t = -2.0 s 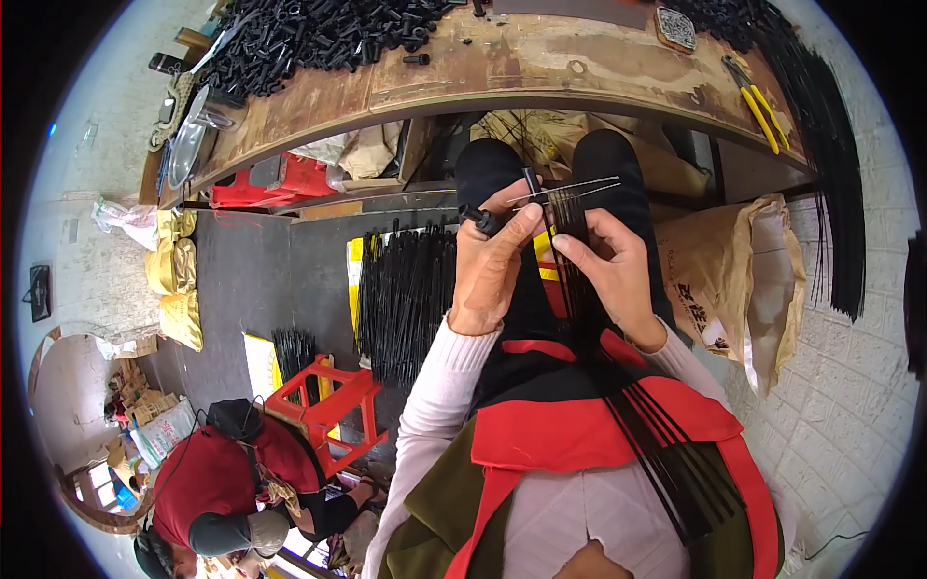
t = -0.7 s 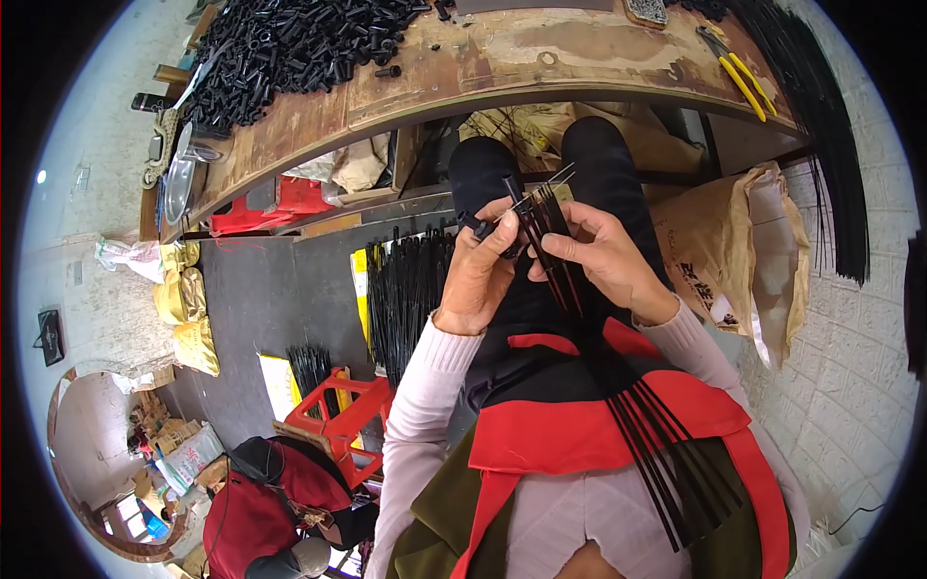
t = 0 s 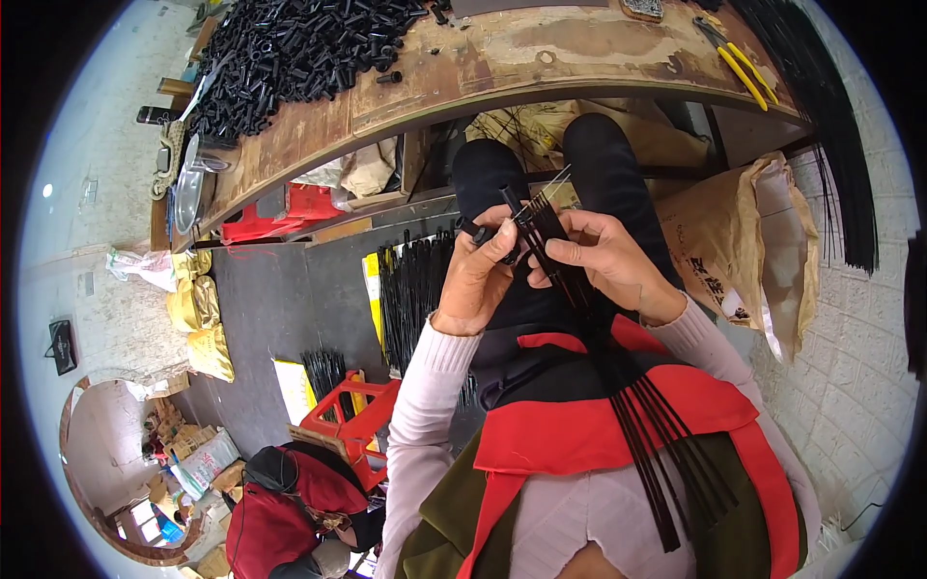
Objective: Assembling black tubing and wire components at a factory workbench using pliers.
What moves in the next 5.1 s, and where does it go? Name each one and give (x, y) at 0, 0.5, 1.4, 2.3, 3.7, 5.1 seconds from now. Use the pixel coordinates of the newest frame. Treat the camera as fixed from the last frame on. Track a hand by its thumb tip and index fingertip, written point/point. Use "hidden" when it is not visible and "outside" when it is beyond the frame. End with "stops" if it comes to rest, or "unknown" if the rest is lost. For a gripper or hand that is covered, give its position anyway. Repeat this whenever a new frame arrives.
black plastic runner tube: (479, 233) (477, 235) (478, 233) (497, 157) (496, 153) (493, 164)
left hand: (503, 222)/(525, 207) (499, 222)/(523, 206) (503, 230)/(527, 206) (511, 180)/(504, 155) (507, 175)/(488, 148) (508, 193)/(494, 156)
right hand: (550, 243)/(542, 241) (545, 247)/(541, 245) (545, 252)/(533, 242) (546, 237)/(533, 233) (547, 231)/(530, 225) (546, 231)/(527, 221)

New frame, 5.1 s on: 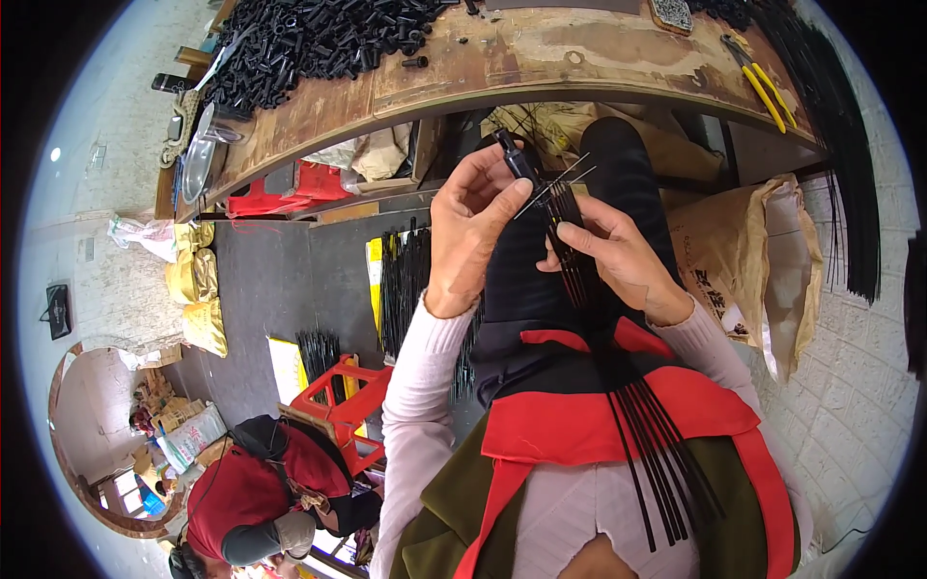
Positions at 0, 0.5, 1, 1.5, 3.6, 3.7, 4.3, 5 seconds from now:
bundle of black umbrella ribs with wire: (595, 330) (591, 330) (592, 328) (590, 324) (588, 309) (588, 311) (587, 305) (552, 264)
black plastic runner tube: (516, 158) (512, 157) (513, 164) (505, 169) (510, 163) (512, 164) (513, 167) (495, 169)
left hand: (529, 187)/(517, 150) (515, 185)/(506, 147) (524, 208)/(492, 156) (522, 211)/(477, 153) (525, 212)/(508, 208) (526, 211)/(508, 206) (520, 209)/(503, 156) (523, 228)/(512, 184)

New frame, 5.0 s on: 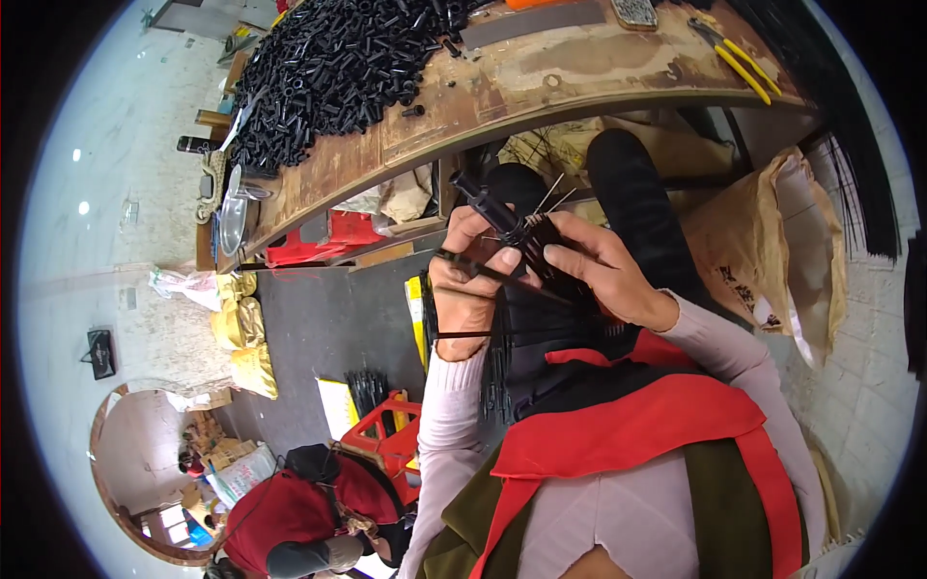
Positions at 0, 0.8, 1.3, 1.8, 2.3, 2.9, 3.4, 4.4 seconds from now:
bundle of black umbrella ribs with wire: (550, 282) (519, 243) (514, 246) (526, 242) (514, 230) (549, 260) (562, 271) (528, 224)
black plastic runner tube: (485, 204) (470, 174) (462, 180) (470, 177) (478, 176) (517, 197) (535, 204) (515, 147)
left hand: (518, 254)/(504, 215) (497, 214)/(486, 177) (490, 220)/(479, 179) (495, 217)/(489, 177) (479, 196)/(496, 181) (521, 235)/(535, 199) (547, 239)/(553, 199) (540, 187)/(523, 173)
right hand: (543, 257)/(523, 235) (530, 227)/(522, 218) (524, 227)/(513, 220) (535, 223)/(525, 216) (544, 231)/(534, 225) (553, 239)/(537, 226) (569, 252)/(553, 237) (544, 205)/(546, 193)

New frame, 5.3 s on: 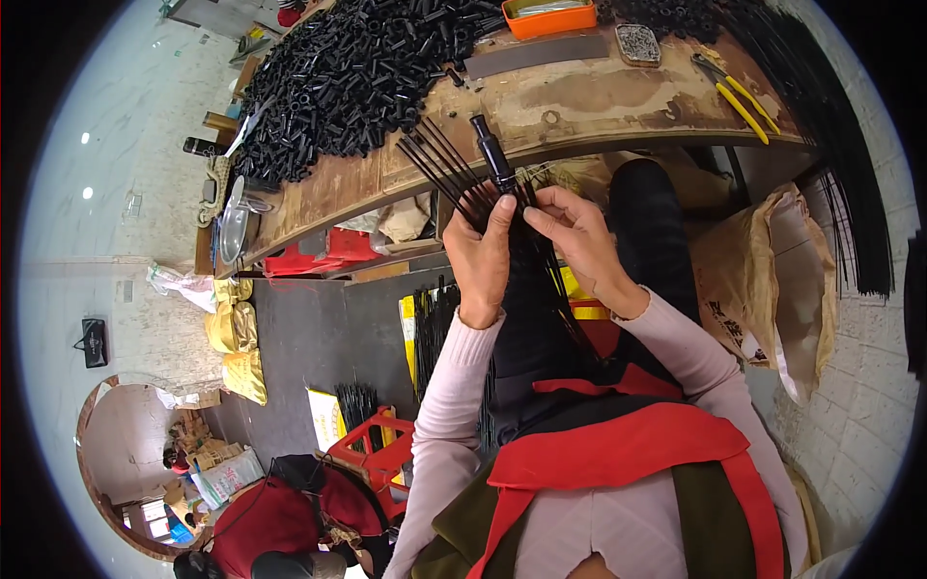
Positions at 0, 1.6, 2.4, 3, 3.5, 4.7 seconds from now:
bundle of black umbrella ribs with wire: (517, 239) (526, 256) (525, 267) (523, 263) (523, 267) (508, 269)
black plastic runner tube: (492, 152) (498, 164) (490, 176) (491, 170) (484, 176) (479, 197)
left hand: (508, 198)/(503, 191) (516, 216)/(517, 204) (534, 224)/(514, 203) (523, 217)/(518, 205) (520, 218)/(516, 207) (539, 243)/(536, 228)
right hand: (526, 215)/(521, 204) (536, 232)/(537, 222) (535, 244)/(539, 237) (535, 236)/(535, 224) (531, 236)/(524, 225) (538, 256)/(539, 249)

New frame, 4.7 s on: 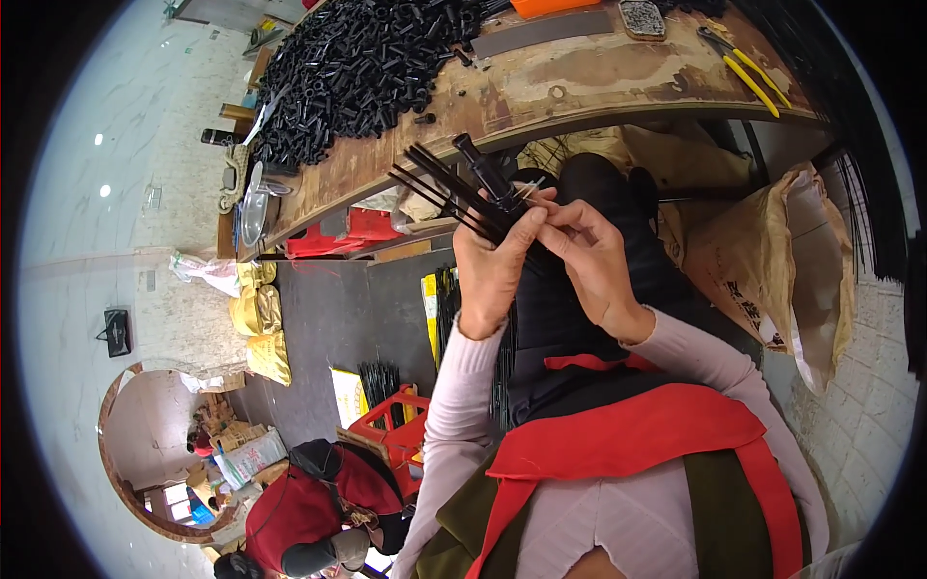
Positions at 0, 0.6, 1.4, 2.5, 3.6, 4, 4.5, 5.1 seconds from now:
bundle of black umbrella ribs with wire: (514, 239) (506, 231) (567, 187) (526, 270) (529, 258) (527, 255) (540, 244) (537, 229)
black plastic runner tube: (484, 169) (488, 170) (565, 143) (512, 204) (538, 195) (537, 199) (555, 184) (541, 169)
yellow-handled pliers: (742, 67) (742, 67) (742, 67) (636, 243) (649, 259) (640, 257) (655, 272) (639, 222)
left hand: (543, 213)/(540, 199) (535, 210)/(541, 199) (587, 176)/(605, 190) (559, 263)/(564, 206) (569, 254)/(594, 210) (565, 257)/(587, 208) (577, 243)/(604, 206) (564, 220)/(582, 231)
right hand: (544, 227)/(545, 220) (543, 230)/(516, 216) (712, 130)/(712, 96) (646, 260)/(616, 213) (661, 289)/(650, 250) (650, 277)/(660, 264) (656, 242)/(671, 333) (629, 225)/(686, 260)

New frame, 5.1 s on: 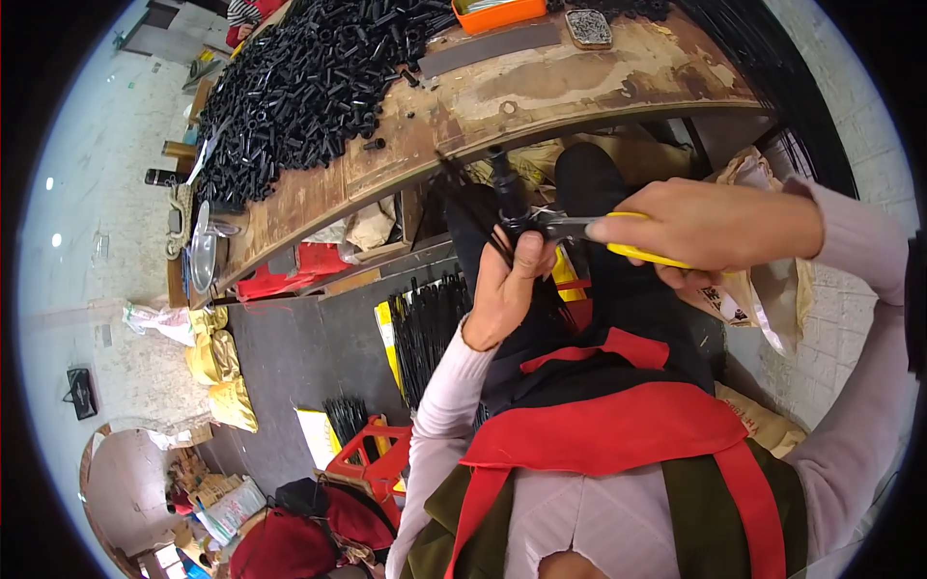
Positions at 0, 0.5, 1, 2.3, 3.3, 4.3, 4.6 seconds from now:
bundle of black umbrella ribs with wire: (507, 249) (486, 245) (499, 250) (492, 259) (504, 238) (509, 244) (506, 249)
black plastic runner tube: (507, 188) (481, 193) (496, 196) (499, 212) (516, 197) (522, 201) (520, 209)
yellow-handled pliers: (608, 232) (585, 206) (591, 204) (609, 259) (623, 252) (615, 260) (612, 263)
left hand: (535, 238)/(550, 245) (520, 228)/(524, 235) (533, 231)/(537, 247) (523, 248)/(529, 216) (553, 235)/(558, 210) (554, 254)/(555, 237) (553, 256)/(558, 243)
right hand: (602, 236)/(656, 262) (608, 214)/(568, 172) (611, 200)/(576, 156) (638, 319)/(621, 285) (651, 299)/(633, 275) (614, 272)/(618, 292) (611, 270)/(613, 289)

